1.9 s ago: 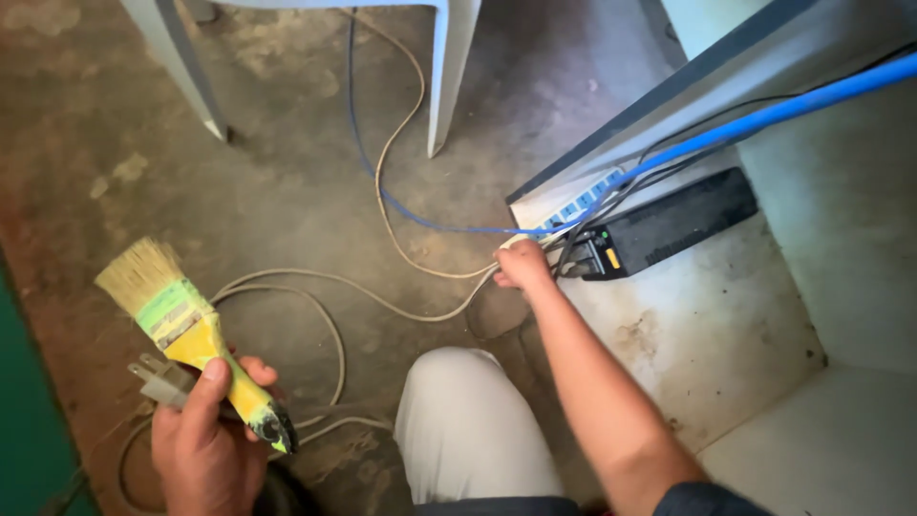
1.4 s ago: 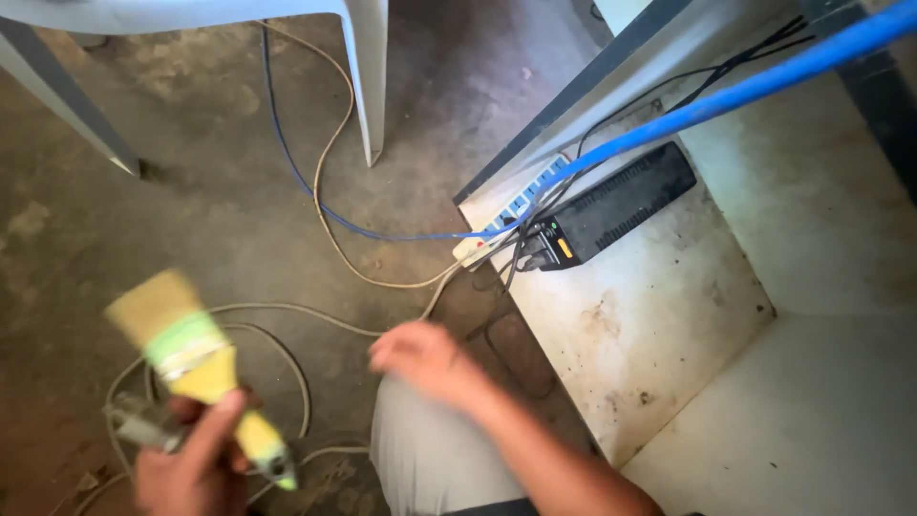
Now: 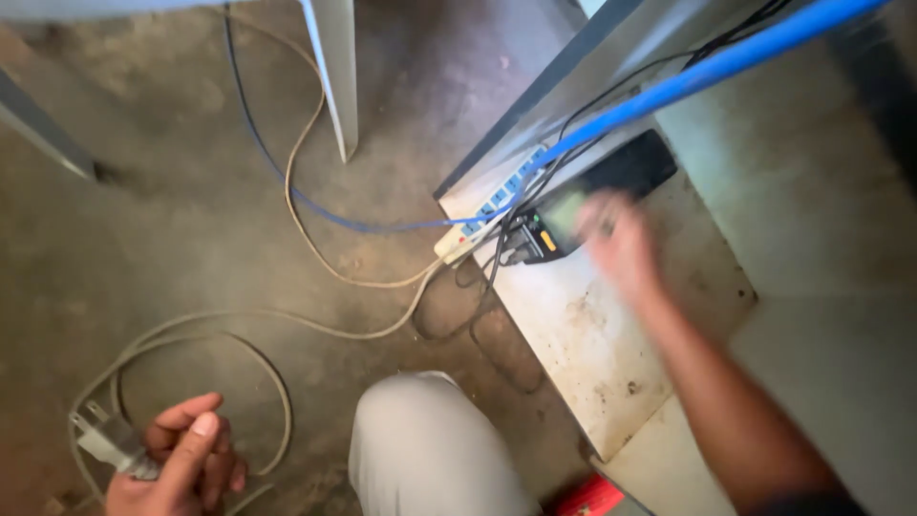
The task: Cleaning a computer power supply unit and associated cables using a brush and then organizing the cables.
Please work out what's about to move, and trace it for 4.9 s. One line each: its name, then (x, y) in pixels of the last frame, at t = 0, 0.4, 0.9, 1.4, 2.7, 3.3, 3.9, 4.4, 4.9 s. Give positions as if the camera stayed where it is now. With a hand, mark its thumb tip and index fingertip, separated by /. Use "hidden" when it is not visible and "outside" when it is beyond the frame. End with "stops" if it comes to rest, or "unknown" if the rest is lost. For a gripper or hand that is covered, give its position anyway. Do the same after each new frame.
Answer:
yellow and green paintbrush: (576, 218) (619, 190) (617, 230) (712, 148) (607, 310) (507, 323) (516, 285) (536, 290) (540, 263)
beige power cord with plug: (112, 441) (80, 448) (114, 419) (96, 430) (131, 377) (125, 386) (138, 379) (150, 376) (163, 372)
left hand: (204, 427)/(210, 406) (188, 426)/(195, 405) (209, 406)/(213, 388) (191, 413)/(196, 393) (215, 368)/(221, 349) (215, 373)/(221, 354) (231, 368)/(237, 349) (239, 367)/(246, 350) (241, 368)/(248, 350)
right hand: (601, 218)/(601, 211) (629, 212)/(633, 211) (635, 248)/(637, 240) (704, 156)/(708, 145) (612, 324)/(614, 317) (531, 332)/(530, 321) (537, 297)/(538, 286) (542, 302)/(544, 292) (546, 278)/(547, 269)

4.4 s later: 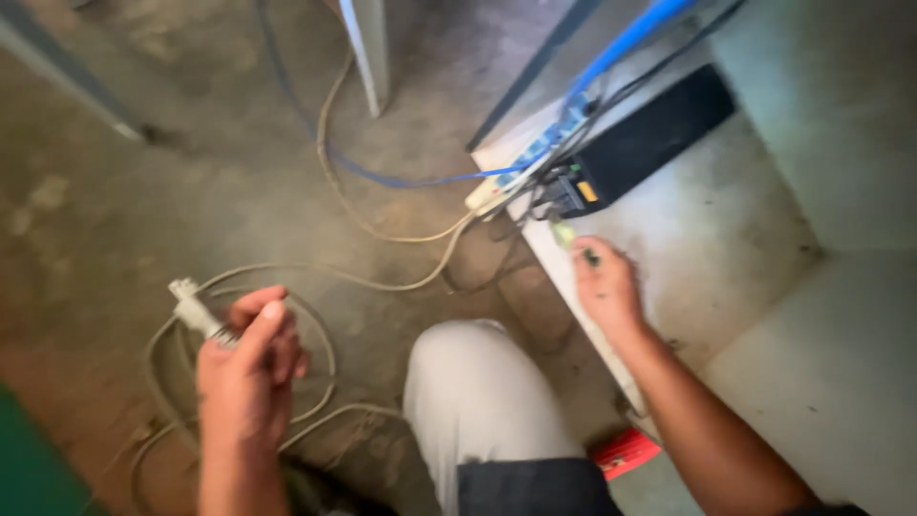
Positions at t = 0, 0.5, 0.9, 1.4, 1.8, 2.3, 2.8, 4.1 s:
yellow and green paintbrush: (569, 238) (574, 209) (569, 213) (530, 272) (527, 152) (497, 153) hidden (722, 253)
beige power cord with plug: (198, 312) (209, 310) (215, 306) (218, 313) (243, 305) (207, 328) (205, 348) (495, 215)
left hand: (277, 307)/(282, 291) (278, 308)/(285, 292) (288, 305)/(294, 290) (293, 309)/(299, 294) (312, 305)/(317, 290) (284, 322)/(291, 306) (278, 336)/(285, 322) (527, 255)/(529, 240)
right hand: (575, 251)/(577, 240) (580, 225)/(581, 215) (580, 237)/(579, 225) (548, 278)/(549, 268) (518, 155)/(524, 148) (502, 163)/(504, 164) (583, 90)/(592, 86) (722, 250)/(729, 246)

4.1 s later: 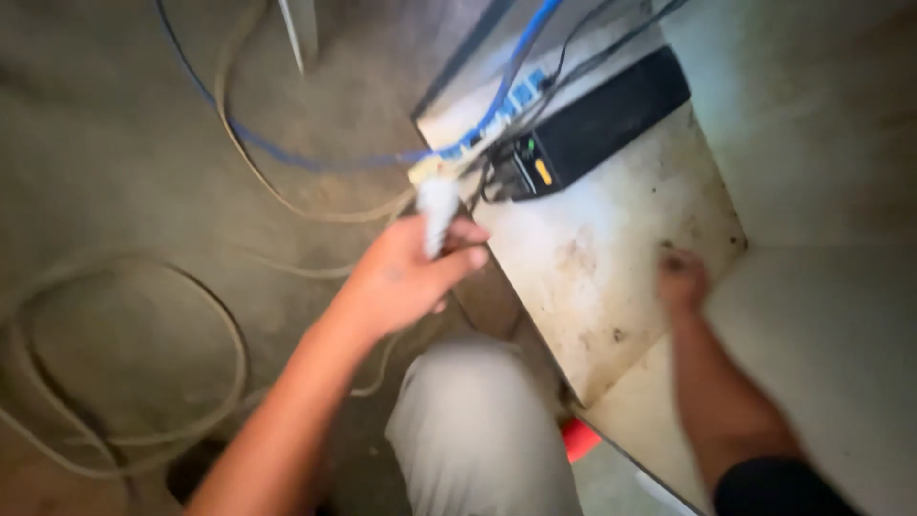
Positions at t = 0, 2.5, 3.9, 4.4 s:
yellow and green paintbrush: (665, 252) (708, 253) (753, 251) (669, 195)
beige power cord with plug: (437, 208) (584, 215) (592, 215) (600, 208)
left hand: (475, 257)/(477, 239) (582, 223)/(571, 211) (563, 222)/(578, 211) (560, 226)/(580, 205)
right hand: (665, 249)/(672, 245) (712, 268)/(712, 258) (781, 258)/(774, 254) (693, 200)/(691, 186)

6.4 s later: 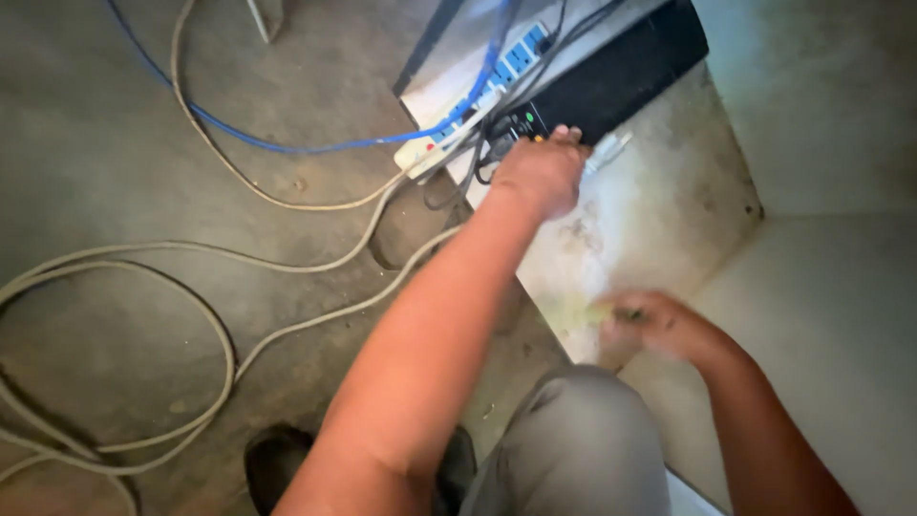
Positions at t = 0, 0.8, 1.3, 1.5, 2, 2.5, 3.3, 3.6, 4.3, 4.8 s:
yellow and green paintbrush: (595, 311) (598, 269) (640, 362) (644, 345) (619, 358) outside (849, 176) outside (602, 6) (645, 108)
beige power cord with plug: (605, 153) (610, 143) (600, 162) (594, 155) (596, 149) (590, 143) (602, 154) (596, 157) (569, 170) (579, 228)
black power supply unit: (605, 83) (605, 83) (605, 83) (605, 83) (605, 83) (605, 83) (605, 83) (605, 83) (585, 103) (628, 197)
left hand: (557, 176)/(580, 150) (564, 164)/(582, 136) (555, 176)/(577, 147) (550, 173)/(574, 151) (551, 171)/(571, 138) (553, 163)/(573, 131) (559, 172)/(572, 145) (558, 180)/(571, 162) (576, 197)/(552, 152) (574, 268)/(575, 246)
right hand: (611, 307)/(607, 290) (615, 280)/(610, 263) (669, 359)/(665, 353) (641, 362)/(642, 362) (641, 371)/(643, 361) outside (891, 157)/(884, 171) (772, 0)/outside (610, 29)/(615, 17) (646, 136)/(646, 120)

